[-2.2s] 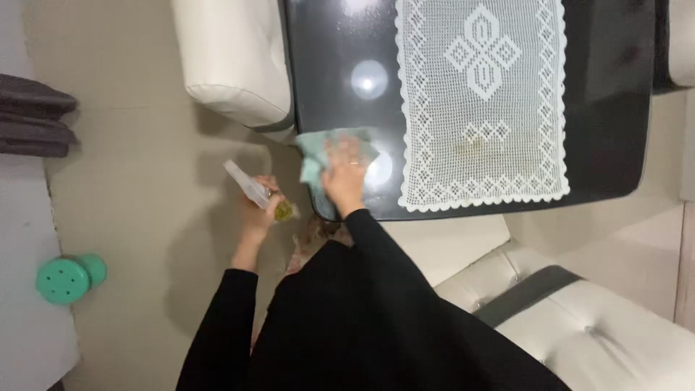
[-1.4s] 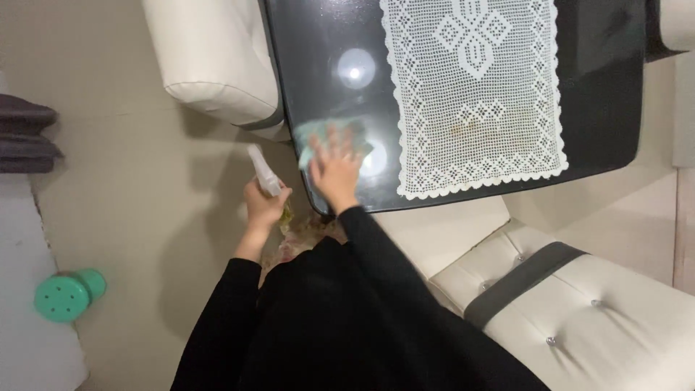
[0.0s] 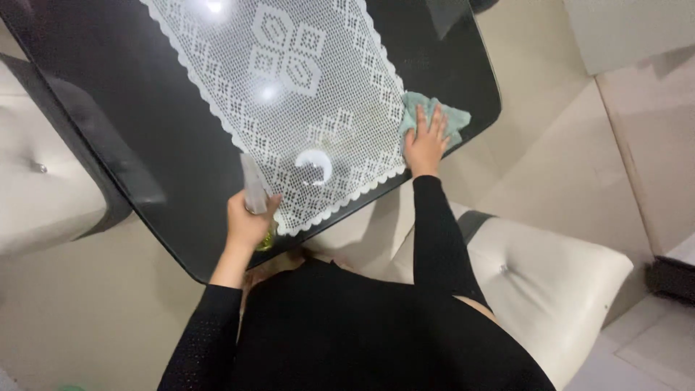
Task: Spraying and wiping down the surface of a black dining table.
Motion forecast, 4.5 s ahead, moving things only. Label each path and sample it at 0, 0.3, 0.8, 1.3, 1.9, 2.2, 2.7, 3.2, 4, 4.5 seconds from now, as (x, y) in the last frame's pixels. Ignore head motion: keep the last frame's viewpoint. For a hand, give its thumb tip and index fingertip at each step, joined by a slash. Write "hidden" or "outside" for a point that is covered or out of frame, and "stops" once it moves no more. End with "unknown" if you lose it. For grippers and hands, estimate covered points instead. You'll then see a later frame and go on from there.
spray bottle with yellow liquid: (260, 212) (280, 192) (285, 170) (282, 160) (303, 152) (313, 146) (314, 149) (220, 196) (150, 251) (143, 239)
light green cleaning cloth: (432, 121) (322, 159) (482, 85) (328, 98) (340, 106) (425, 45) (359, 113) (423, 75) (180, 183) (190, 68)
left hand: (280, 196)/(267, 203) (300, 178)/(288, 186) (303, 159)/(290, 166) (301, 145)/(287, 155) (320, 140)/(308, 149) (333, 137)/(319, 146) (333, 137)/(319, 145) (232, 175)/(225, 188) (160, 231)/(153, 244) (155, 218)/(145, 213)
right hand: (406, 133)/(411, 106) (305, 196)/(296, 180) (453, 85)/(479, 65) (316, 114)/(314, 101) (324, 129)/(325, 104) (403, 54)/(420, 26) (346, 138)/(347, 110) (388, 72)/(411, 55) (178, 211)/(156, 191) (169, 89)/(165, 60)

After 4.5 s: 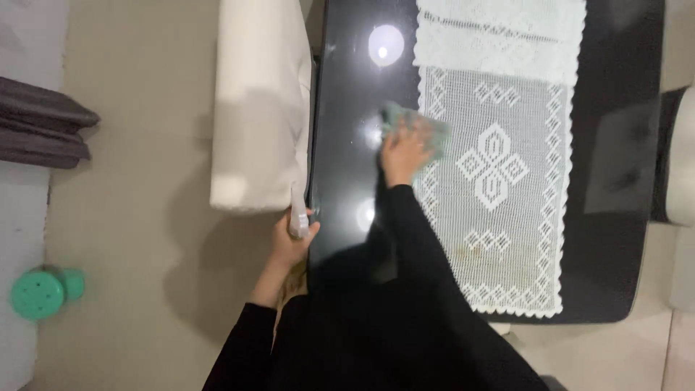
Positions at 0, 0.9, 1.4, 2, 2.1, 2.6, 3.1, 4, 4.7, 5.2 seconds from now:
spray bottle with yellow liquid: (298, 235) (310, 233) (301, 263) (273, 301) (269, 315) (273, 317) (269, 317) (389, 258) (467, 190) (485, 153)
light green cleaning cloth: (414, 133) (343, 175) (404, 144) (467, 206) (383, 201) (488, 263) (349, 262) (500, 257) (485, 182) (636, 169)
left hand: (318, 225)/(311, 215) (326, 228)/(318, 224) (319, 255)/(313, 253) (290, 290)/(286, 286) (284, 304)/(281, 301) (292, 310)/(286, 304) (289, 309)/(284, 304) (410, 254)/(403, 250) (485, 187)/(475, 184) (502, 151)/(494, 148)
right hand: (387, 136)/(400, 116) (325, 193)/(324, 169) (379, 152)/(394, 132) (437, 198)/(458, 188) (366, 199)/(390, 190) (465, 246)/(479, 244) (340, 283)/(329, 265) (485, 258)/(486, 246) (462, 197)/(465, 180) (612, 155)/(637, 148)

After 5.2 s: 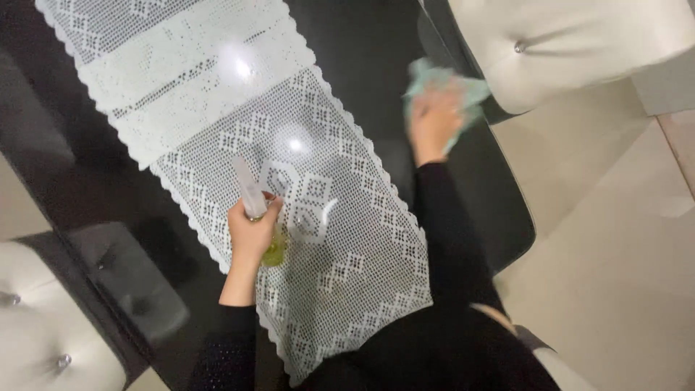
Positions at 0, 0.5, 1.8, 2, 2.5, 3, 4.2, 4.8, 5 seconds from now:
spray bottle with yellow liquid: (263, 217) (249, 182) (149, 287) (137, 297) (134, 330) (127, 373) (149, 371) (146, 381) (141, 382)
light green cleaning cloth: (444, 100) (405, 65) (136, 199) (238, 129) (206, 212) (322, 142) (171, 294) (200, 268) (195, 227)
left hand: (279, 203)/(273, 202) (266, 165)/(260, 165) (154, 264)/(153, 268) (146, 273)/(144, 275) (141, 306)/(139, 307) (132, 346)/(132, 346) (157, 351)/(152, 349) (155, 362)/(151, 356) (150, 365)/(147, 360)
right hand: (414, 101)/(430, 78) (387, 77)/(390, 62) (144, 221)/(127, 198) (231, 145)/(229, 122) (193, 236)/(204, 213) (291, 152)/(303, 130) (196, 319)/(164, 313) (216, 293)/(191, 277) (204, 250)/(183, 229)

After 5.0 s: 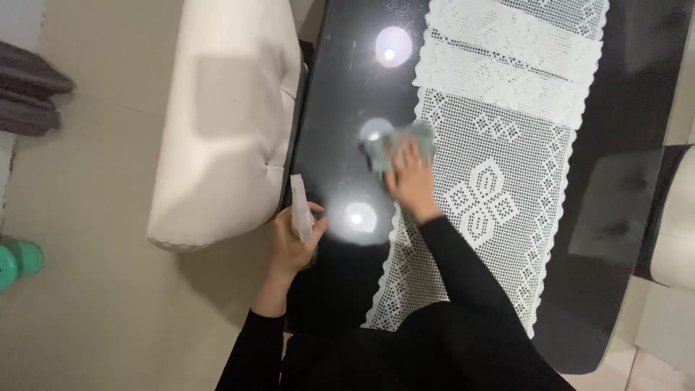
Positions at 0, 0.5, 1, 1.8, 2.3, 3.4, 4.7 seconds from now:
spray bottle with yellow liquid: (305, 226) (312, 225) (313, 233) (316, 239) (349, 236) (321, 254) (319, 251)
light green cleaning cloth: (397, 148) (387, 148) (371, 180) (415, 159) (433, 227) (388, 160) (457, 193)
left hand: (326, 220)/(320, 214) (335, 223)/(327, 216) (337, 226)/(329, 218) (338, 227)/(325, 209) (376, 222)/(363, 216) (348, 233)/(336, 228) (346, 232)/(335, 223)
right hand: (385, 168)/(386, 140) (372, 178)/(373, 150) (355, 191)/(372, 157) (394, 172)/(410, 147) (408, 238)/(427, 212) (359, 172)/(375, 146) (420, 190)/(441, 174)

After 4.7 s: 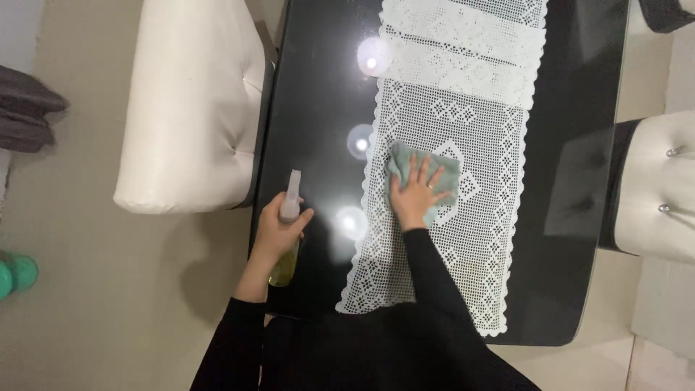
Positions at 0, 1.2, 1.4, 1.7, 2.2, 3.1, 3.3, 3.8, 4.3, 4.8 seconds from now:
spray bottle with yellow liquid: (288, 231) (301, 228) (307, 228) (308, 227) (306, 229) (308, 225) (304, 225) (285, 224) (271, 208) (265, 215)
light green cleaning cloth: (424, 178) (358, 185) (355, 199) (342, 192) (342, 205) (341, 197) (333, 181) (334, 159) (378, 104) (355, 135)
left hand: (313, 212)/(303, 205) (326, 212)/(316, 206) (331, 212)/(323, 199) (334, 213)/(326, 203) (330, 213)/(322, 204) (332, 211)/(324, 200) (327, 210)/(320, 200) (307, 204)/(299, 195) (293, 192)/(285, 185) (287, 199)/(280, 191)
right hand: (388, 177)/(408, 161) (333, 195)/(346, 164) (340, 207)/(347, 178) (343, 166)/(358, 146) (339, 189)/(363, 161) (337, 176)/(367, 144) (312, 171)/(334, 139) (314, 156)/(346, 128) (381, 87)/(404, 64) (341, 137)/(345, 108)

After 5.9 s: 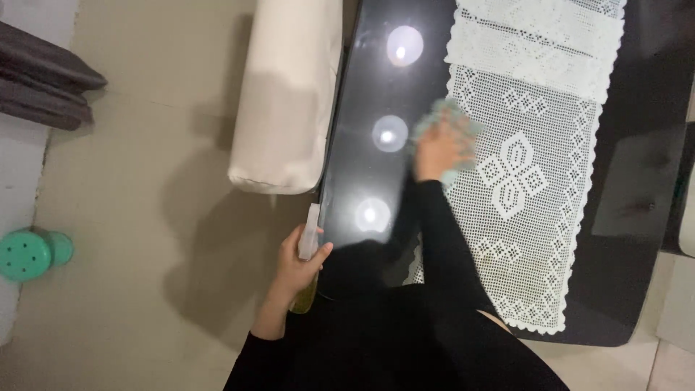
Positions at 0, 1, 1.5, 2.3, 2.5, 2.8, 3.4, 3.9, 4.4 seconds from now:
spray bottle with yellow liquid: (306, 260) (287, 288) (357, 288) (481, 258) (498, 266) (513, 271) (369, 253) (195, 214) (160, 48)
light green cleaning cloth: (446, 137) (338, 232) (492, 299) (624, 311) (539, 284) (505, 269) (402, 209) (368, 162) (377, 107)
left hand: (330, 243)/(322, 233) (316, 276)/(310, 263) (386, 286)/(381, 270) (504, 261)/(498, 246) (520, 275)/(513, 260) (541, 280)/(534, 262) (401, 244)/(394, 228) (229, 203)/(225, 191) (199, 44)/(199, 33)
right hand: (432, 128)/(449, 108) (327, 235)/(327, 210) (483, 282)/(498, 280) (621, 284)/(650, 287) (522, 274)/(555, 282) (490, 273)/(494, 259) (374, 220)/(384, 196) (348, 156)/(356, 135) (350, 100)/(367, 79)

